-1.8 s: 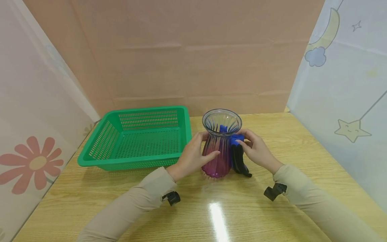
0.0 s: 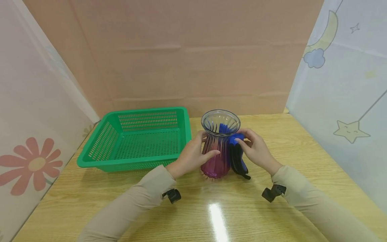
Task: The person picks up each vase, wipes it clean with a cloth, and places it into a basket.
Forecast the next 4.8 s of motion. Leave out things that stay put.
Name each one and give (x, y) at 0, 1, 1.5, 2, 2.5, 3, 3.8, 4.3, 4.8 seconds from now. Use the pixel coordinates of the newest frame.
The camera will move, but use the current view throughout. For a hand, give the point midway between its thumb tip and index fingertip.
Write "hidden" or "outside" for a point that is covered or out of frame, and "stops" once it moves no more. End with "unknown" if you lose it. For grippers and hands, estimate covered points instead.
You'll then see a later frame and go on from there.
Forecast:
blue and black cloth: (236, 151) (238, 141) (238, 138) (237, 142) (236, 147) (236, 152) (236, 153) (236, 149) (237, 145)
right hand: (239, 137) (245, 125) (246, 123) (243, 128) (240, 133) (238, 139) (238, 140) (239, 135) (241, 130)

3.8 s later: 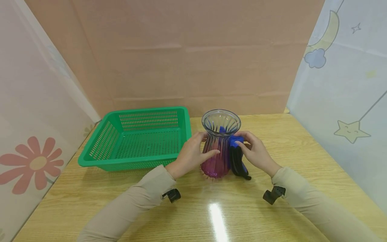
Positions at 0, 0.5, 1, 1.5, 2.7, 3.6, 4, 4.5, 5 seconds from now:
blue and black cloth: (236, 153) (236, 149) (238, 144) (239, 138) (237, 148) (236, 153) stops
right hand: (239, 139) (239, 135) (241, 130) (246, 123) (240, 134) (239, 139) stops

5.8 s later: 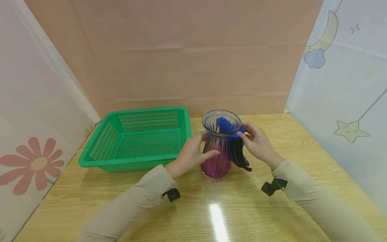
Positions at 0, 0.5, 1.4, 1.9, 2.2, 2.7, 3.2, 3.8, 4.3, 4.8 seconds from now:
blue and black cloth: (238, 144) (239, 140) (239, 139) (238, 143) (237, 145) (237, 149) (237, 152) (237, 153) (237, 152) (237, 148)
right hand: (241, 130) (245, 126) (245, 125) (241, 129) (240, 131) (239, 134) (239, 139) (239, 140) (239, 138) (239, 133)

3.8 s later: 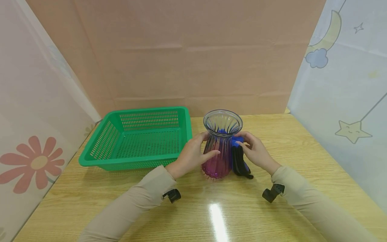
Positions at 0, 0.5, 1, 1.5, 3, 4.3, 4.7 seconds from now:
blue and black cloth: (238, 153) (238, 152) (238, 148) (239, 143) (239, 143) (238, 151) (238, 151)
right hand: (240, 140) (240, 138) (240, 133) (242, 129) (242, 129) (239, 137) (240, 138)

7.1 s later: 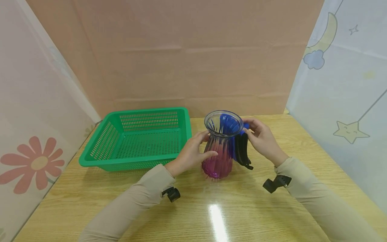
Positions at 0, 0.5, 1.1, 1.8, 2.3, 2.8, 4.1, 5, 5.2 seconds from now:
blue and black cloth: (240, 140) (241, 138) (240, 140) (239, 143) (239, 145) (238, 151) (239, 146) (240, 140) (240, 139)
right hand: (246, 126) (247, 123) (245, 126) (243, 129) (242, 131) (240, 135) (241, 132) (245, 125) (246, 124)

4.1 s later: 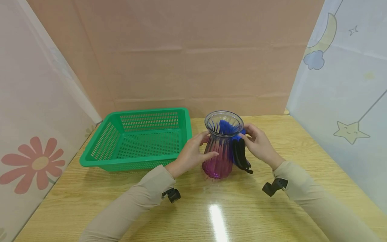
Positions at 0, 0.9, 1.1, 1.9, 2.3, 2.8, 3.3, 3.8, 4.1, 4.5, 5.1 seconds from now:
blue and black cloth: (239, 147) (240, 140) (241, 139) (242, 136) (242, 136) (241, 137) (241, 138) (240, 142) (239, 144) (239, 146) (239, 150)
right hand: (242, 132) (246, 126) (246, 125) (248, 122) (249, 121) (248, 122) (248, 124) (245, 128) (244, 130) (243, 132) (241, 135)

